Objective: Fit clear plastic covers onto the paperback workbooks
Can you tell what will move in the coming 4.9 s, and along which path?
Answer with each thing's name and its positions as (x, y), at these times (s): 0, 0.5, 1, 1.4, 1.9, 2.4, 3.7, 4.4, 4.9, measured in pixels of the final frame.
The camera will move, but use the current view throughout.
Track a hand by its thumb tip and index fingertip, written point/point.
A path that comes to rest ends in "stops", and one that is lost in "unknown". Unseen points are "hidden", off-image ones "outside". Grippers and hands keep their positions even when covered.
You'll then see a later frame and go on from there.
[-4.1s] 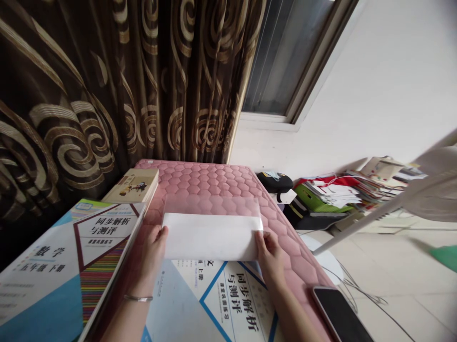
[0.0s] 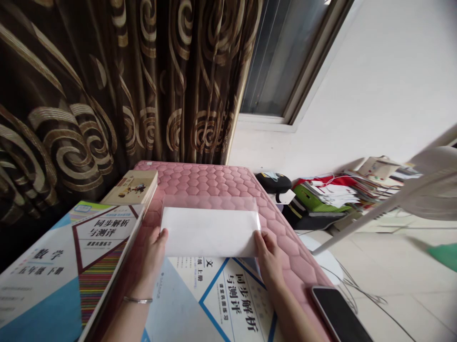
blue and white Chinese language workbook: (210, 285) (210, 285) (211, 285) (212, 289) (210, 287) (209, 285) (209, 276) stops
left hand: (170, 229)/(168, 234) (171, 229)/(169, 238) (171, 230)/(170, 235) (170, 231)/(168, 237) (167, 234)/(167, 237) (163, 236)/(165, 233) (169, 220)/(167, 227) stops
right hand: (256, 233)/(253, 236) (256, 232)/(253, 238) (256, 232)/(253, 239) (258, 235)/(251, 239) (255, 234)/(250, 239) (254, 235)/(250, 239) (248, 216)/(246, 224) (248, 219)/(245, 226) (249, 220)/(246, 227)

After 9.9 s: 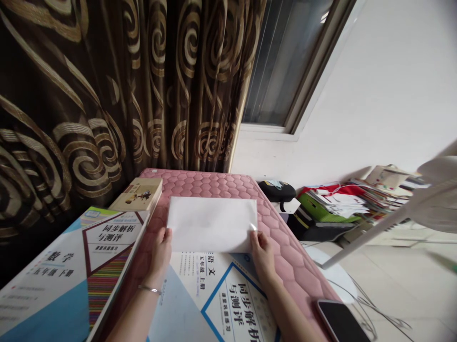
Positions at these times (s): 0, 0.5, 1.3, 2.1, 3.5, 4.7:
blue and white Chinese language workbook: (212, 280) (211, 280) (209, 284) (206, 302) (210, 288) (210, 288)
clear plastic book cover: (212, 225) (212, 224) (208, 226) (205, 243) (209, 239) (209, 239)
left hand: (170, 229)/(172, 234) (170, 228)/(172, 231) (211, 284)/(210, 270) outside (202, 241)/(204, 226) (181, 224)/(178, 215)
right hand: (252, 231)/(250, 237) (253, 231)/(250, 238) (245, 222)/(244, 228) (245, 236)/(243, 240) (226, 242)/(228, 229) (224, 224)/(229, 215)

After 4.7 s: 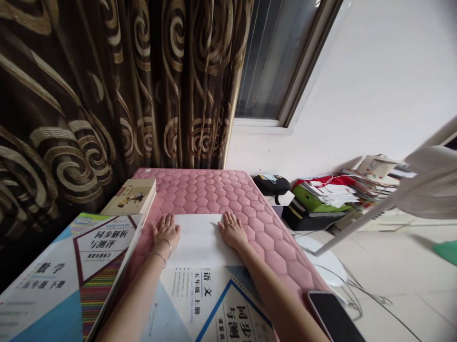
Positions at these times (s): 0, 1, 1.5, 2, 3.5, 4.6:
left hand: (176, 225)/(173, 216) (196, 229)/(198, 217) (178, 223)/(174, 214) (199, 227)/(196, 214) (170, 249)/(170, 236) (171, 249)/(171, 236)
right hand: (219, 222)/(224, 213) (190, 223)/(193, 214) (221, 222)/(227, 213) (222, 222)/(228, 213) (168, 227)/(179, 221) unknown

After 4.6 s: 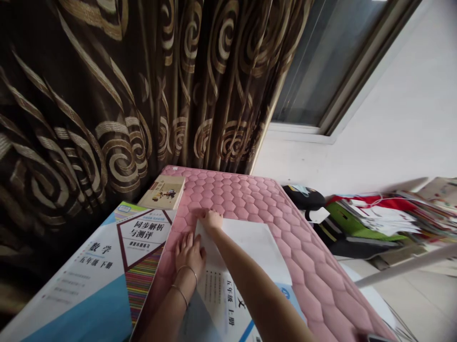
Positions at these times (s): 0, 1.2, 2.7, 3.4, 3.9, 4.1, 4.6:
left hand: (200, 249)/(199, 235) (201, 246)/(200, 234) (286, 268)/(273, 245) (286, 269)/(274, 249) (286, 270)/(275, 249) (281, 264)/(271, 244) (229, 232)/(221, 217)

